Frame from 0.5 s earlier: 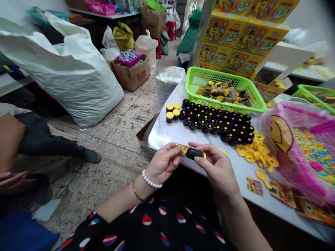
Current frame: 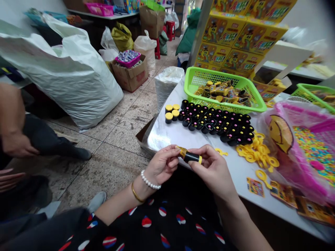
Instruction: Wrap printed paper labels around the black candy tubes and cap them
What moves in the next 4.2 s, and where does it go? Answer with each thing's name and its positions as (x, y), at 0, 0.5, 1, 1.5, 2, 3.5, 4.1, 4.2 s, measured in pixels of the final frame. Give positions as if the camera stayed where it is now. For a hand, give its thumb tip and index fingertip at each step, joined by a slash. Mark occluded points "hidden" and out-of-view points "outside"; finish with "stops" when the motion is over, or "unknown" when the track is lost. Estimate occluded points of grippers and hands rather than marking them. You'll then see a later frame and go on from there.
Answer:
black candy tube with yellow cap: (193, 158) (196, 157) (193, 157) (198, 156) (215, 158) (212, 156) (206, 160) (207, 161)
printed yellow label sleeve: (182, 152) (183, 153) (182, 151) (182, 152) (199, 152) (198, 154) (195, 159) (196, 160)
left hand: (182, 151)/(178, 151) (186, 152)/(180, 152) (182, 151)/(177, 151) (181, 149)/(176, 151) (198, 149)/(192, 150) (199, 157)/(193, 152) (199, 167)/(204, 156) (201, 168)/(206, 158)
right hand: (189, 161)/(193, 155) (194, 161)/(196, 154) (196, 162)/(194, 154) (199, 161)/(202, 148) (215, 164)/(220, 154) (211, 159)/(219, 151) (214, 166)/(213, 154) (213, 168)/(212, 157)

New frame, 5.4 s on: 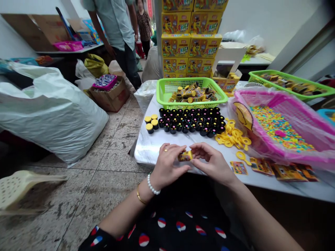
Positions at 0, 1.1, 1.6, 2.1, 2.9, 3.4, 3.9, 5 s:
left hand: (189, 166)/(187, 148) (187, 163)/(182, 156) unknown
right hand: (191, 160)/(190, 150) (187, 160)/(185, 157) unknown

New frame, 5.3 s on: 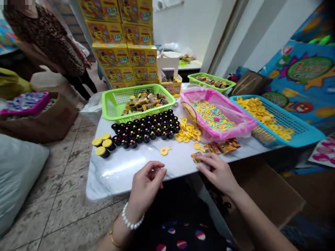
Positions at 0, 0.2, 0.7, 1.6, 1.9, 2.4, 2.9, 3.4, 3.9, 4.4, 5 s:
printed yellow label sleeve: (196, 158) (193, 157) (158, 163) (131, 176) (127, 179) (128, 175) (129, 171) (120, 185) (93, 203) (103, 189) (114, 174)
black candy tube with yellow cap: (102, 152) (102, 152) (102, 152) (102, 152) (102, 152) (102, 152) (102, 152) (102, 152) (103, 155) (113, 160) (128, 166)
left hand: (164, 170)/(162, 169) (178, 166)/(175, 165) (161, 165)/(160, 168) (112, 187)/(113, 185) (116, 189)/(120, 187) (126, 185)/(132, 180) (112, 187)/(116, 188) (111, 191)/(111, 190) (77, 210)/(87, 212) unknown
right hand: (197, 166)/(195, 158) (197, 161)/(196, 162) (169, 167)/(166, 154) (129, 179)/(135, 182) (128, 184)/(132, 185) (136, 182)/(131, 185) (126, 176)/(132, 179) (121, 189)/(122, 192) (90, 165)/(96, 158) (93, 165)/(91, 164) (124, 165)/(124, 163)

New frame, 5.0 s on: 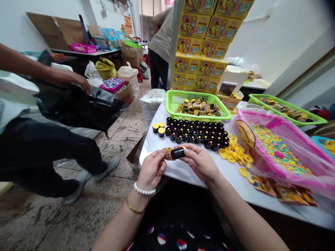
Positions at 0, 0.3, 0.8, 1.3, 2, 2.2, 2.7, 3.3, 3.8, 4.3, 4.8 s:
printed yellow label sleeve: (169, 153) (169, 153) (170, 152) (174, 155) (178, 165) (178, 166) (180, 167) (181, 170) (184, 167) (185, 165) (187, 172)
black candy tube with yellow cap: (178, 153) (178, 152) (179, 151) (183, 157) (182, 165) (182, 166) (184, 168) (185, 170) (187, 168) (188, 166) (190, 172)
left hand: (167, 150)/(166, 154) (167, 149)/(166, 153) (168, 150)/(167, 153) (174, 161)/(166, 145) (187, 173)/(186, 159) (185, 173)/(184, 161) (188, 174)/(188, 166) (192, 180)/(190, 168) (190, 175)/(191, 164) (190, 170)/(186, 157) (192, 174)/(189, 167)
right hand: (186, 149)/(181, 148) (183, 149)/(181, 148) (179, 154)/(182, 149) (185, 163)/(186, 152) (190, 169)/(185, 162) (189, 174)/(185, 161) (194, 176)/(187, 165) (194, 177)/(190, 169) (195, 175)/(193, 166) (195, 173)/(193, 162) (195, 172)/(192, 168)

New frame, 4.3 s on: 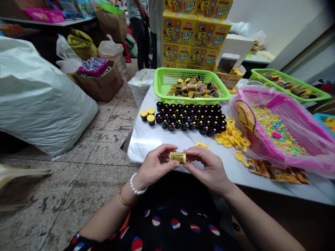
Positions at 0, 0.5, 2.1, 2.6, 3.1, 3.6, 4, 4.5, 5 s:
printed yellow label sleeve: (176, 158) (178, 165) hidden hidden hidden hidden hidden hidden hidden
black candy tube with yellow cap: (180, 158) (181, 166) hidden hidden hidden hidden hidden hidden hidden
stack of printed labels: (258, 168) (258, 168) (258, 168) (259, 164) (256, 168) (234, 172) (227, 161) (222, 161) (223, 159)
left hand: (181, 164)/(177, 149) (183, 168)/(181, 159) (151, 151)/(147, 147) unknown
right hand: (187, 165)/(184, 154) (187, 166)/(184, 160) (277, 164)/(272, 159) (266, 169)/(268, 170) (264, 173)/(266, 174) (234, 178)/(246, 173) (226, 168)/(230, 166) (217, 165)/(228, 153) (220, 165)/(228, 152)

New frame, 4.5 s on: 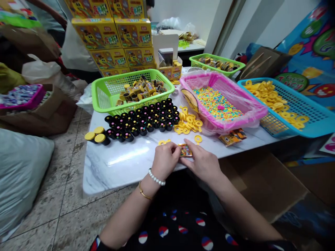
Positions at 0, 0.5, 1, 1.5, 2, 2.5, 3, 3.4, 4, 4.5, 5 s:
black candy tube with yellow cap: (102, 139) (102, 139) (102, 139) (102, 139) (102, 139) (102, 139) (102, 139) (102, 139) (101, 143) (103, 146) (93, 174)
printed yellow label sleeve: hidden (171, 152) (136, 175) (124, 172) (114, 182) (111, 182) (110, 187) (100, 192) (91, 202) (82, 194) (79, 191)
left hand: (179, 148)/(180, 152) (167, 151)/(167, 158) (132, 174)/(135, 176) (113, 183)/(123, 181) (105, 191)/(109, 183) (103, 194)/(112, 189) (102, 194)/(105, 194) (95, 200)/(99, 199) (80, 203)/(94, 200) (72, 197)/(85, 191) (70, 194)/(82, 188)
right hand: (182, 157)/(187, 141) (184, 156)/(186, 140) (140, 175)/(142, 178) (124, 170)/(128, 175) (117, 182)/(120, 184) (111, 185)/(114, 188) (112, 190)/(113, 189) (104, 195)/(108, 200) (93, 149)/(102, 142) (95, 155)/(100, 146) (78, 182)/(82, 169)

